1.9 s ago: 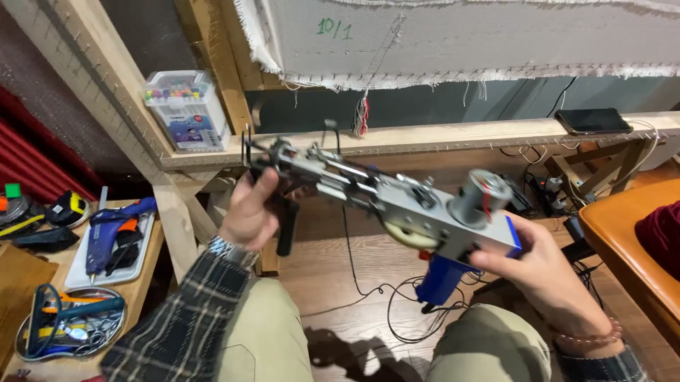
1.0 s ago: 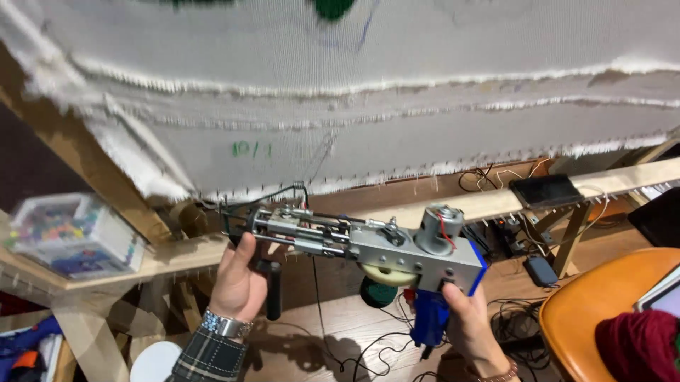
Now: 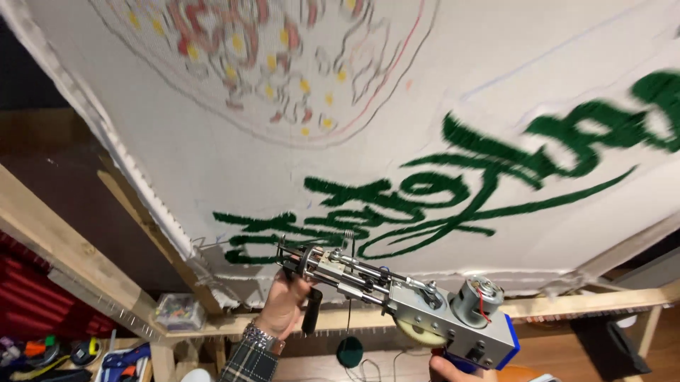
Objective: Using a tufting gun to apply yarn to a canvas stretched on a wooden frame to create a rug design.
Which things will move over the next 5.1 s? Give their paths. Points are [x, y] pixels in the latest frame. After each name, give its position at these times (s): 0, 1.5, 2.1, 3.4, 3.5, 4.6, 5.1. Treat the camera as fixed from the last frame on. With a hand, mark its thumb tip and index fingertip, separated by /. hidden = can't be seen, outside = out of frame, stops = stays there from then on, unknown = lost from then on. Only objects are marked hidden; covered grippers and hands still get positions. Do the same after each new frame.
silver and blue tufting gun: [414, 308] [432, 232] [491, 314] [513, 318] [504, 326] [495, 315] [548, 269]
left hand: [311, 286]/[312, 271] [307, 187]/[328, 200] [389, 247]/[386, 232] [406, 264]/[404, 256] [401, 269]/[398, 263] [386, 273]/[388, 262] [424, 238]/[414, 228]
right hand: [437, 354]/[452, 325] [446, 360]/[438, 343] outside outside outside outside [600, 372]/[578, 372]

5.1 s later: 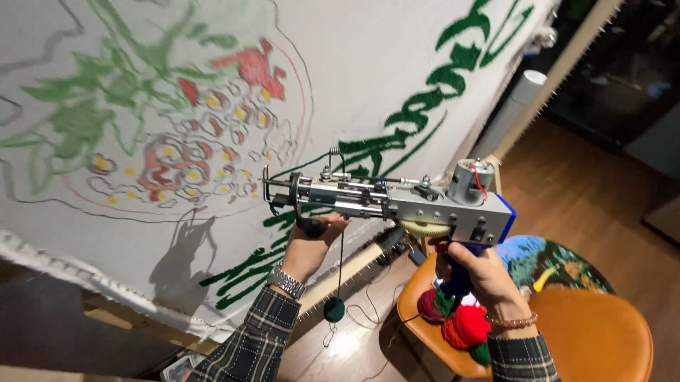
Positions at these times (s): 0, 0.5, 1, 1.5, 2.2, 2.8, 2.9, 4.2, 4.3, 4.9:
silver and blue tufting gun: [416, 210] [405, 177] [373, 166] [333, 167] [335, 180] [347, 173] [351, 175] [350, 204] stops
left hand: [354, 222]/[344, 216] [323, 196]/[320, 194] [293, 199]/[293, 204] [246, 193]/[251, 188] [252, 206]/[258, 210] [269, 198]/[270, 200] [272, 196]/[273, 196] [294, 208]/[290, 207] stops
right hand: [448, 247]/[443, 250] [435, 229]/[440, 246] [410, 218]/[406, 217] [374, 222]/[363, 214] [374, 240]/[365, 229] [388, 231]/[378, 223] [391, 233]/[381, 223] [403, 261]/[413, 271] [402, 262]/[411, 272] [404, 260]/[411, 264]

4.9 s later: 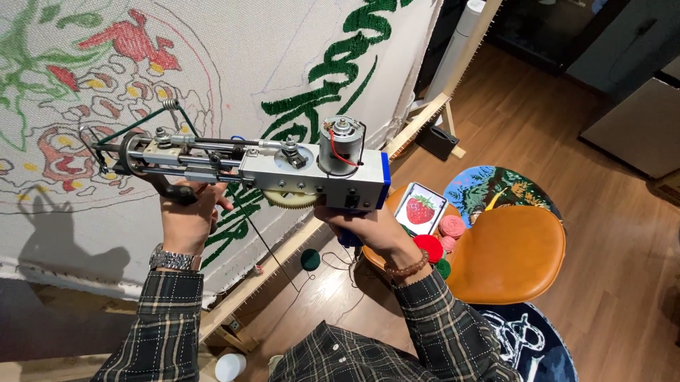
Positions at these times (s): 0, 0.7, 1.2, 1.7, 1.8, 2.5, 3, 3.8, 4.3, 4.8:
silver and blue tufting gun: [273, 170] [271, 173] [293, 154] [297, 150] [296, 152] [291, 150] [306, 158] [321, 164] [304, 155] [274, 123]
left hand: [222, 186]/[220, 182] [223, 187]/[219, 192] [228, 169]/[221, 172] [231, 164]/[229, 160] [231, 169]/[234, 167] [228, 168]/[226, 166] [235, 171]/[230, 169] [259, 175]/[253, 170] [241, 167]/[235, 163] [200, 139]/[201, 130]
right hand: [316, 218]/[323, 220] [315, 220]/[323, 223] [322, 200]/[336, 219] [330, 195]/[338, 209] [327, 195]/[339, 216] [323, 196]/[340, 214] [334, 204]/[342, 218] [352, 210]/[362, 225] [338, 210]/[350, 225] [314, 185]/[310, 182]

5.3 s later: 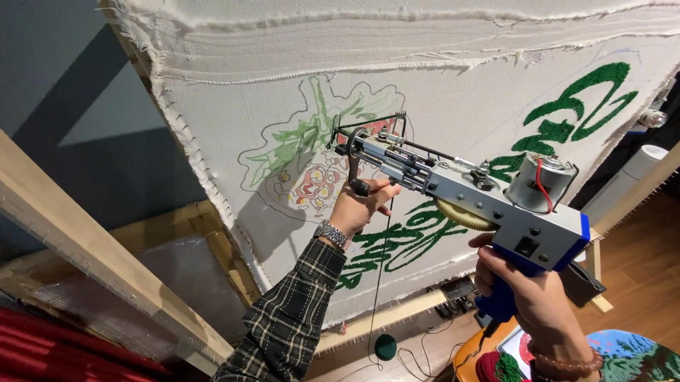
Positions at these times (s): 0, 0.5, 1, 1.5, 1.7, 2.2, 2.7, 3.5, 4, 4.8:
silver and blue tufting gun: [463, 195] [466, 191] [447, 200] [435, 202] [433, 201] [428, 199] [426, 199] [422, 203] stops
left hand: [397, 188]/[395, 187] [400, 188]/[394, 182] [391, 197]/[380, 194] [381, 202]/[363, 210] [375, 201]/[357, 208] [375, 201]/[355, 209] [374, 201]/[367, 203] [371, 205]/[362, 210] stops
right hand: [481, 251]/[472, 247] [489, 244]/[483, 243] [481, 254]/[489, 279] [479, 261]/[482, 269] [478, 260]/[475, 263] [473, 257]/[465, 259] [468, 256]/[462, 258] [467, 258]/[470, 271] [469, 262]/[478, 279] [470, 259]/[477, 274]

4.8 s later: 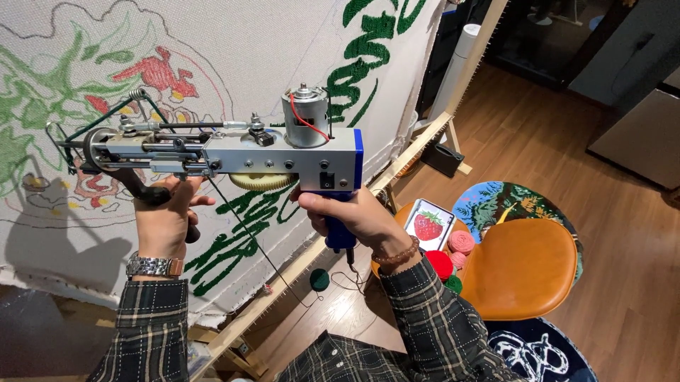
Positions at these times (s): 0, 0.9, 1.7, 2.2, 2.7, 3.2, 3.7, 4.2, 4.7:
silver and blue tufting gun: [248, 155] [253, 156] [282, 147] [286, 139] [277, 133] [275, 133] [249, 133] [236, 132] [238, 133]
left hand: [200, 176]/[198, 180] [205, 180]/[201, 190] [222, 167]/[222, 177] [222, 157]/[221, 155] [218, 151]/[208, 161] [214, 148]/[206, 143] [201, 138]/[188, 157] [199, 137]/[193, 152] [208, 140]/[201, 148]
right hand: [298, 201]/[313, 211] [300, 194]/[316, 208] [321, 187]/[322, 194] [321, 180]/[327, 193] [308, 185]/[303, 179] [304, 184]/[300, 179] [272, 190]/[270, 176] [250, 185]/[245, 174] [251, 183]/[246, 175]

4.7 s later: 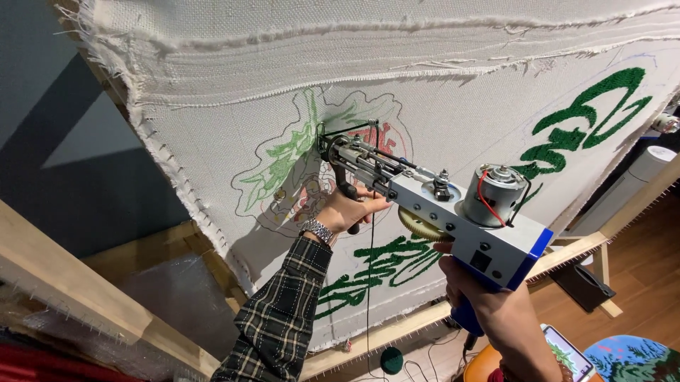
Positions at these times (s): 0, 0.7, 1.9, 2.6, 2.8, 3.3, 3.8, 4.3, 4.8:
silver and blue tufting gun: [429, 208] [421, 202] [487, 223] [476, 224] [472, 220] [443, 211] [423, 204] [428, 198] [451, 207]
left hand: [392, 202]/[379, 206] [380, 187]/[370, 197] [406, 206]/[406, 203] [409, 214]/[413, 222] [408, 215]/[412, 221] [394, 199]/[388, 207] [376, 192]/[365, 198] [381, 184]/[371, 197] [397, 196]/[398, 200]
right hand: [444, 260]/[436, 249] [432, 250]/[450, 286] [508, 284]/[490, 266] [502, 286]/[487, 271] [498, 282]/[484, 269] [464, 271]/[457, 258] [435, 257]/[452, 296] [437, 252]/[448, 276] [471, 272]/[461, 255]

